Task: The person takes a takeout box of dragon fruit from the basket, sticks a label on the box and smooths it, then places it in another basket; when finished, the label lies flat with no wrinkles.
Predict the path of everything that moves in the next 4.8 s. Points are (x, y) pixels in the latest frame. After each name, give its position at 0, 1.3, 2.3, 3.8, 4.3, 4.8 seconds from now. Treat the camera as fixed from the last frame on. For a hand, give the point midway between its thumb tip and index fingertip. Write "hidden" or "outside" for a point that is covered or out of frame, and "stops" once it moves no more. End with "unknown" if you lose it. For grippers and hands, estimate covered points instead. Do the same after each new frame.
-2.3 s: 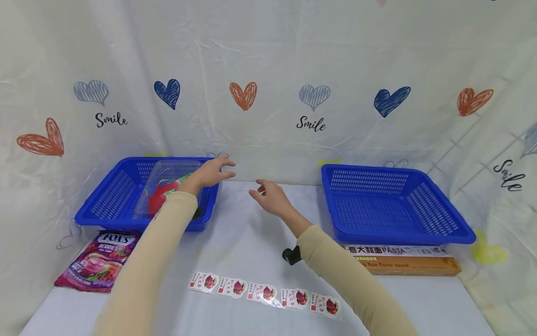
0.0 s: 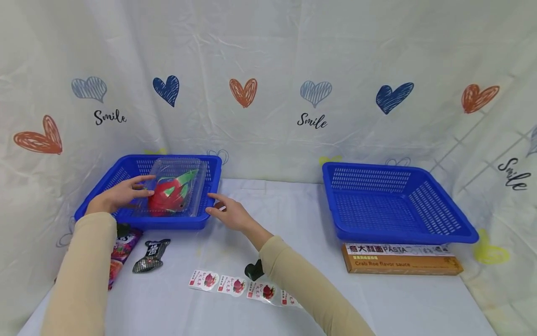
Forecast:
clear plastic box with dragon fruit: (172, 189) (176, 188) (174, 184) (192, 164) (200, 164) (209, 164)
left hand: (160, 185) (168, 184) (161, 171) (179, 153) (186, 153) (196, 154)
right hand: (213, 202) (210, 206) (210, 206) (239, 183) (236, 169) (241, 167)

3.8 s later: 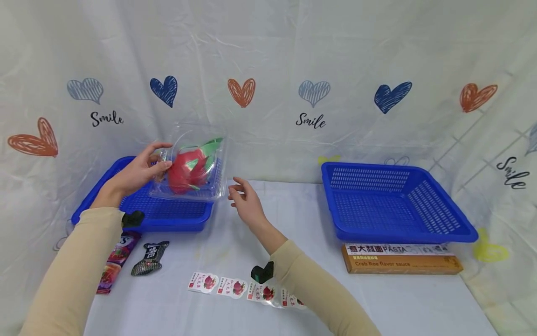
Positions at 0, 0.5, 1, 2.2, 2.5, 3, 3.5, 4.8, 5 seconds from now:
clear plastic box with dragon fruit: (190, 165) (198, 165) (206, 166) (243, 177) (251, 184) (258, 199) (262, 208) (264, 213) (264, 213)
left hand: (177, 154) (185, 154) (194, 155) (232, 170) (241, 177) (250, 193) (255, 203) stops
right hand: (237, 183) (234, 170) (240, 168) (276, 173) (283, 178) (288, 195) (289, 206) stops

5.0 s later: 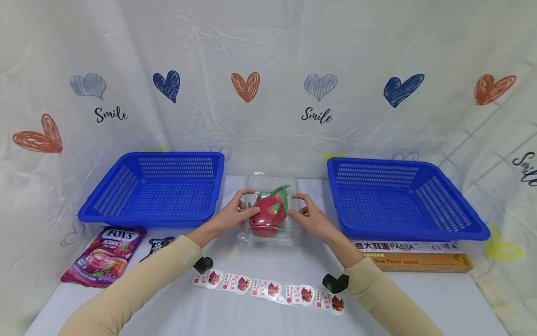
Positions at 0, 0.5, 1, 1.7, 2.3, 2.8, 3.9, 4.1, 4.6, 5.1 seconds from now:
left hand: (263, 201) (266, 203) (266, 202) (265, 201) (264, 205) (264, 205) (290, 275) (316, 288) (341, 299) (340, 305)
right hand: (297, 205) (302, 206) (306, 207) (309, 209) (311, 216) (310, 215) (345, 276) (347, 284) (355, 286) (352, 289)

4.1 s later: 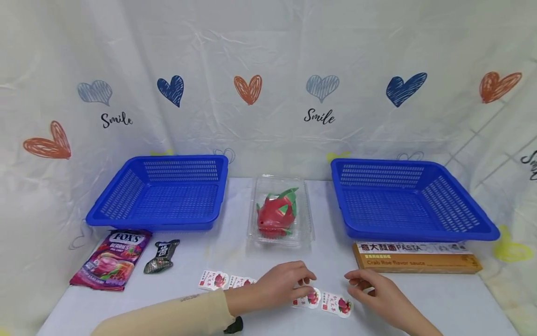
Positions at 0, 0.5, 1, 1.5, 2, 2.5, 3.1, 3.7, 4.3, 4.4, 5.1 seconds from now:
left hand: (321, 290) (346, 301) (346, 307) (343, 300) (341, 297) (339, 296) (339, 294) (339, 294) (339, 296) stops
right hand: (352, 285) (361, 287) (358, 291) (355, 292) (353, 299) stops

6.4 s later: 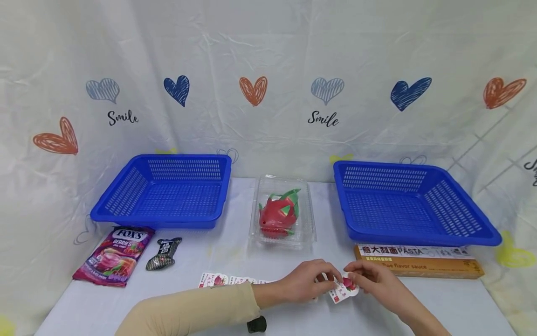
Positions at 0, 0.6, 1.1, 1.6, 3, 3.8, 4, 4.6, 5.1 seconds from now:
dragon fruit label sticker: (345, 288) (331, 246) (316, 210) (313, 208) (287, 196) stops
left hand: (346, 286) (334, 246) (321, 211) (319, 210) (292, 195) (289, 196) stops
right hand: (354, 273) (351, 243) (338, 218) (325, 209) (298, 195) (294, 196) (294, 197) stops

